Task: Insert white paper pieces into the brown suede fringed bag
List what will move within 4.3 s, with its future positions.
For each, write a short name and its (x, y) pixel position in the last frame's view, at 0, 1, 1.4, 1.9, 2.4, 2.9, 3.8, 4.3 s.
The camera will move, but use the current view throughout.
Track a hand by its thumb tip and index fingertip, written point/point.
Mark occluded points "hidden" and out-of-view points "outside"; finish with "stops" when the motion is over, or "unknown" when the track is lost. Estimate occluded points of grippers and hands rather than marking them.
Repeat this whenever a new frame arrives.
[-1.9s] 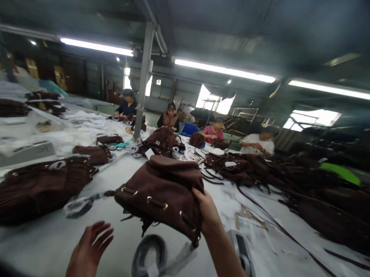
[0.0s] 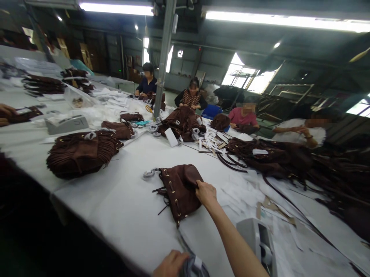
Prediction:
brown suede fringed bag: (180, 190) (177, 209) (175, 219) (173, 229) (166, 193) (170, 197) (182, 212) (183, 213)
right hand: (198, 187)/(197, 183) (205, 189)/(201, 182) (199, 202)/(197, 200) (200, 240)/(204, 222) unknown

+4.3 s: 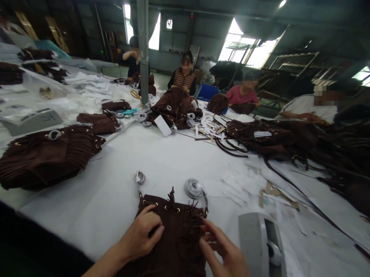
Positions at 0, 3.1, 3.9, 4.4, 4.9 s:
brown suede fringed bag: (171, 242) (177, 267) stops
white paper piece: hidden (187, 274) (194, 245) (187, 238) (187, 237)
left hand: (161, 225)/(161, 230) (189, 235)/(188, 239) (182, 233)/(184, 239) (183, 232)/(172, 244) (188, 226)/(181, 235)
right hand: (206, 239)/(204, 221) (192, 264)/(187, 253) (194, 241)/(188, 237) (189, 234)/(188, 231) (190, 234)/(187, 230)

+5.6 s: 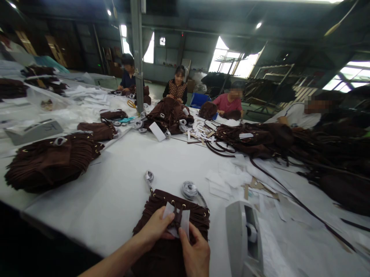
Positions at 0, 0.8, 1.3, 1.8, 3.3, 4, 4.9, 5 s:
white paper piece: (176, 220) (174, 218) (172, 214) (170, 212) (166, 219) (167, 224) (171, 226) (171, 224)
left hand: (178, 212)/(176, 212) (177, 211)/(175, 211) (171, 212)/(170, 217) (172, 213)/(170, 215) (170, 218)/(169, 215) (169, 217)/(167, 221) (166, 232)/(176, 219) (166, 232)/(175, 218)
right hand: (180, 227)/(182, 219) (181, 223)/(180, 217) (174, 226)/(170, 220) (172, 229)/(165, 223) (175, 232)/(167, 212) (171, 212)/(173, 220) (172, 209)/(178, 221) (175, 207)/(179, 222)

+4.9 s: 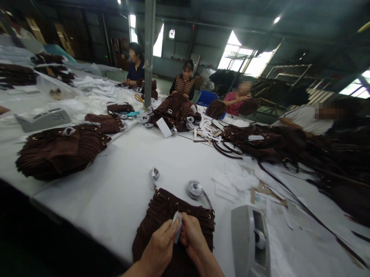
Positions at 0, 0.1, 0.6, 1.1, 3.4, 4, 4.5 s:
left hand: (173, 232)/(182, 220) (172, 232)/(182, 218) (169, 211)/(173, 218) (183, 220)/(178, 228) (182, 224)/(179, 229) (181, 225)/(179, 230) (177, 224)/(179, 228)
right hand: (179, 209)/(184, 222) (182, 207)/(185, 223) (179, 208)/(183, 224) (180, 210)/(182, 227) (202, 247)/(197, 254) (181, 221)/(189, 235) (180, 223)/(182, 236)

